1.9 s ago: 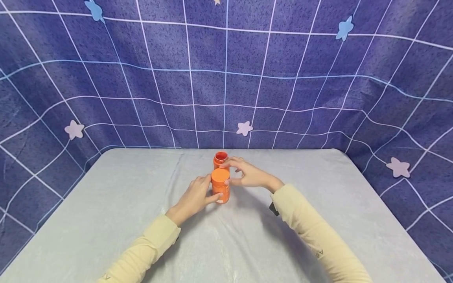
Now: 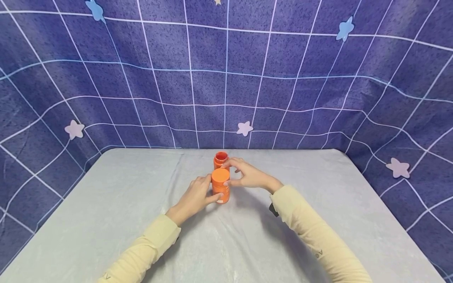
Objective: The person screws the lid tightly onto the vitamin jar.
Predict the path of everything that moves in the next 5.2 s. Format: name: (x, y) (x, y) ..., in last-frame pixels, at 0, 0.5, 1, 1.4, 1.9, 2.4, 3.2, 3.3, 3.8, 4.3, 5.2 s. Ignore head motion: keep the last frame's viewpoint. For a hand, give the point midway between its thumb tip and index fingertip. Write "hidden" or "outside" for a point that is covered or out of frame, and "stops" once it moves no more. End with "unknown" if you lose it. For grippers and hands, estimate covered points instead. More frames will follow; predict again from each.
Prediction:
orange vitamin jar: (222, 192) (222, 192) (221, 193) (221, 192) (222, 192) (221, 193) (221, 192) (221, 192) (221, 192) (220, 192) (205, 188)
orange jar lid: (221, 175) (221, 175) (221, 176) (221, 176) (221, 176) (220, 176) (221, 176) (220, 176) (220, 176) (220, 176) (203, 172)
left hand: (214, 187) (214, 187) (215, 187) (215, 187) (214, 187) (214, 187) (213, 188) (214, 188) (213, 188) (213, 187) (197, 183)
right hand: (219, 176) (219, 178) (218, 177) (220, 176) (220, 176) (220, 179) (217, 177) (217, 177) (217, 177) (221, 175) (240, 168)

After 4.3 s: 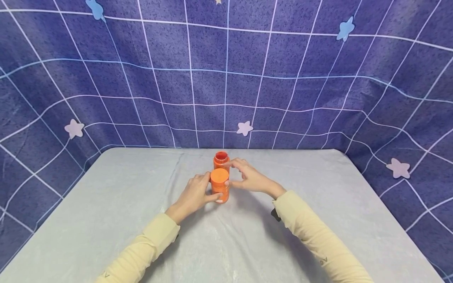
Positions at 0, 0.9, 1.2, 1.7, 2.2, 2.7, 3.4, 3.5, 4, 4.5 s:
orange vitamin jar: (220, 192) (205, 188) (198, 186) (191, 183) (186, 181) stops
orange jar lid: (219, 175) (203, 172) (195, 170) (187, 168) (182, 166) stops
left hand: (213, 186) (197, 183) (190, 182) (181, 178) (177, 177) (178, 169) (191, 162) (192, 162) (201, 161) (210, 160)
right hand: (220, 175) (240, 168) (243, 168) (245, 170) (244, 173) (244, 174) (245, 175) (246, 176) (248, 173) (248, 167)

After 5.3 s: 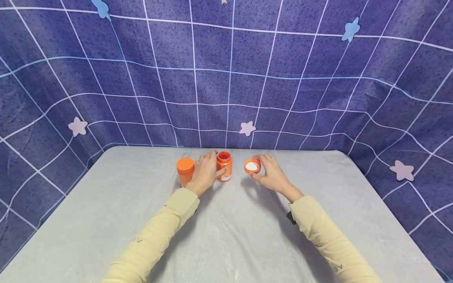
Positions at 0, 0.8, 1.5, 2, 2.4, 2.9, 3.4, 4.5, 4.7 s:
orange vitamin jar: (224, 167) (224, 168) (224, 173) (226, 178) (227, 180) (229, 183) stops
orange jar lid: (253, 166) (250, 165) (250, 167) (249, 167) (248, 168) (247, 170) (246, 170) (243, 168) (242, 168)
left hand: (217, 160) (217, 164) (219, 170) (220, 174) (221, 177) (223, 181) (224, 182) (223, 185) (223, 185)
right hand: (247, 167) (245, 166) (245, 168) (244, 169) (242, 170) (242, 171) (241, 171) (237, 169) (237, 169)

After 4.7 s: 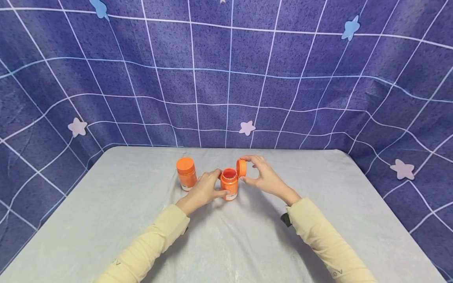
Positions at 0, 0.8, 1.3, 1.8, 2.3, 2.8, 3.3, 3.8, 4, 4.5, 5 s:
orange jar lid: (241, 168) (235, 169) (232, 169) (231, 170) stops
right hand: (237, 168) (231, 170) (228, 171) stops

